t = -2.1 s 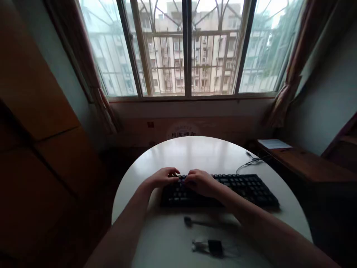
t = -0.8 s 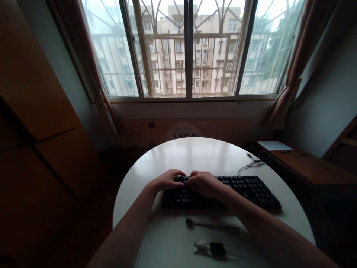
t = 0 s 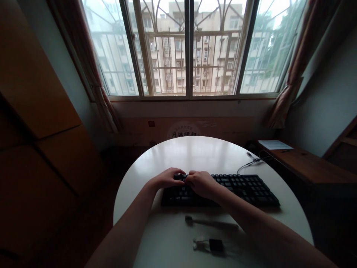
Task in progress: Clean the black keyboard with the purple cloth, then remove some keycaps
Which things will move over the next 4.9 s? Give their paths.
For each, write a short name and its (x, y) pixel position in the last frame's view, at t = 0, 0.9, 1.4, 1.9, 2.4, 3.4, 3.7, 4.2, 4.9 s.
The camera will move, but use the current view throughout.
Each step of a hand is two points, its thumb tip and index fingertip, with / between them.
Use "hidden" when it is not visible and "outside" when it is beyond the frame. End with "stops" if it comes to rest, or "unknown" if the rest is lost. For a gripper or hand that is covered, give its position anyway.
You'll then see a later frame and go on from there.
purple cloth: (186, 181) (190, 176) (192, 173) (192, 179) stops
right hand: (189, 183)/(188, 186) (189, 183)/(187, 185) (195, 176)/(192, 177) (195, 182)/(187, 174) (192, 185)/(188, 166) (191, 183)/(187, 169) stops

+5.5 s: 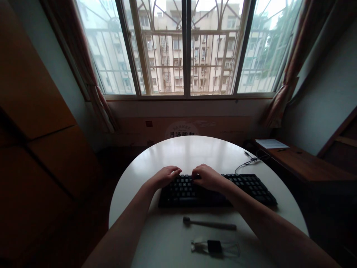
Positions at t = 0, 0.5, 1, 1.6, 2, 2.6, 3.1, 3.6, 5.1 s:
purple cloth: (196, 177) (204, 178) hidden hidden hidden hidden hidden hidden hidden
left hand: (181, 171)/(182, 174) (178, 168)/(181, 171) (179, 169)/(182, 172) (178, 168)/(181, 171) (180, 172)/(182, 170) (180, 174)/(183, 171) (186, 182)/(188, 175) stops
right hand: (195, 182)/(193, 181) (199, 178)/(201, 178) (199, 189)/(196, 185) (196, 185)/(192, 185) stops

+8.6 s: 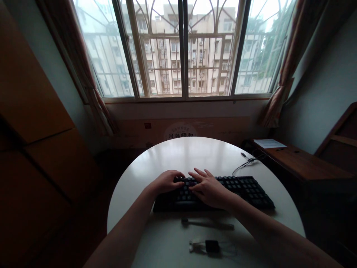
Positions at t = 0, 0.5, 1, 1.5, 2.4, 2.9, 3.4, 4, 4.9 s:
purple cloth: hidden hidden hidden hidden (204, 174) (221, 180) (220, 179) (220, 180) (198, 182)
left hand: (183, 184)/(186, 179) (183, 184)/(185, 179) (183, 184)/(185, 179) (183, 184)/(185, 180) (183, 181)/(184, 178) (178, 177)/(179, 175) (177, 176)/(179, 174) (178, 177)/(180, 175) (179, 178)/(181, 177)
right hand: (194, 193)/(188, 192) (193, 192)/(188, 193) (193, 191)/(188, 192) (197, 187)/(191, 186) (202, 175)/(198, 173) (195, 190)/(192, 189) (196, 182)/(192, 183) (198, 191)/(193, 186) (196, 183)/(192, 180)

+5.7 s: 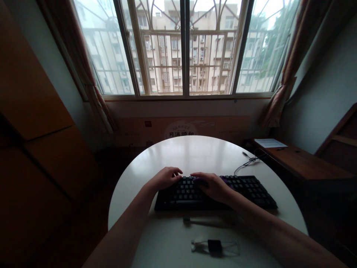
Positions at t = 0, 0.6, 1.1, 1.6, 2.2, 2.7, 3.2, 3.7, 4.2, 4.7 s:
purple cloth: (200, 182) (199, 186) (196, 187) (196, 189) (197, 188) (196, 187) (194, 186) (194, 186) (195, 187) (203, 184)
left hand: (181, 177)/(183, 176) (182, 177)/(183, 176) (187, 181)/(188, 176) (191, 185)/(191, 179) stops
right hand: (200, 185)/(190, 176) (201, 189)/(189, 182) (199, 190)/(198, 191) (199, 190)/(200, 192) (202, 191)/(200, 192) (200, 191)/(200, 191) (199, 191)/(199, 191) (198, 190)/(200, 190) (198, 189)/(200, 190) (207, 187)/(207, 188)

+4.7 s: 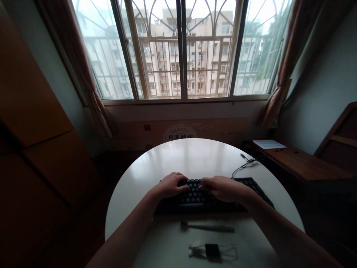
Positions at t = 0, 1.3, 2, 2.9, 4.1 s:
right hand: (205, 190)/(205, 191) (200, 192)/(201, 193) (200, 193)/(202, 195) (201, 191)/(202, 194) (207, 189)/(199, 185)

